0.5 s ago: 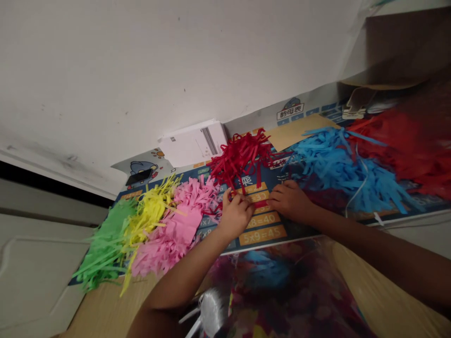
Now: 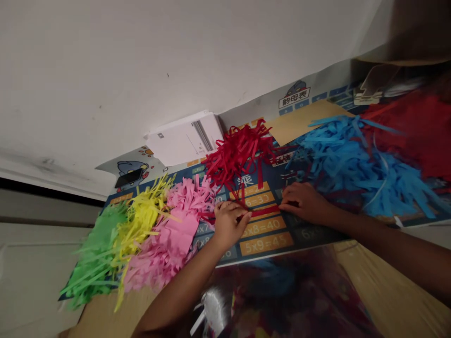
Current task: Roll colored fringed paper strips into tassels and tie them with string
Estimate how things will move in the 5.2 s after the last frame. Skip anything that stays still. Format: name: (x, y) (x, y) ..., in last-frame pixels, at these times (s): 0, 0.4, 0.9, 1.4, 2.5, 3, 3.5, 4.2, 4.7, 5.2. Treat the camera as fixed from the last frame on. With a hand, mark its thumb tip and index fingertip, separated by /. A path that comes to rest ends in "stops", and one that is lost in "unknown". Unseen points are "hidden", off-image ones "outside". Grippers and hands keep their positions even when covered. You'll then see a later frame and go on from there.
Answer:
red fringed paper tassel: (265, 211) (265, 211) (270, 212) (267, 211) (266, 212) (285, 317) (282, 291) (265, 266) (243, 270) (252, 277)
left hand: (250, 213)/(249, 217) (250, 212)/(247, 215) (266, 214)/(261, 214) (255, 214)/(254, 216) (262, 214)/(263, 213) (265, 263)/(269, 263) (269, 250)/(274, 250) (256, 233)/(261, 233) (237, 223)/(238, 231) (255, 235)/(258, 234)
right hand: (279, 204)/(283, 208) (280, 205)/(284, 206) (274, 205)/(278, 207) (281, 205)/(282, 207) (273, 215)/(266, 217) (272, 271)/(269, 245) (275, 249)/(274, 241) (273, 223)/(273, 223) (295, 180)/(294, 182) (265, 233)/(262, 230)

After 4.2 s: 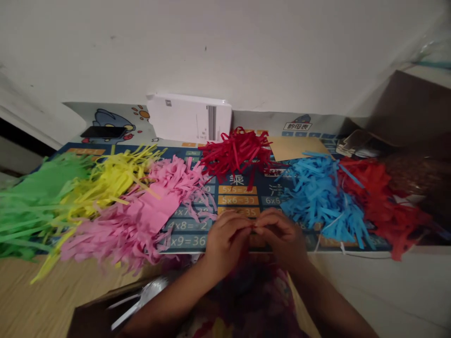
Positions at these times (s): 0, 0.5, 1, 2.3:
red fringed paper tassel: (248, 255) (226, 256) (231, 264) (242, 242)
left hand: (247, 225)/(251, 226) (232, 211)/(227, 220) (246, 226)/(245, 227) (254, 240)/(256, 233)
right hand: (263, 220)/(264, 220) (280, 193)/(277, 194) (254, 227)/(251, 224) (255, 234)/(255, 235)

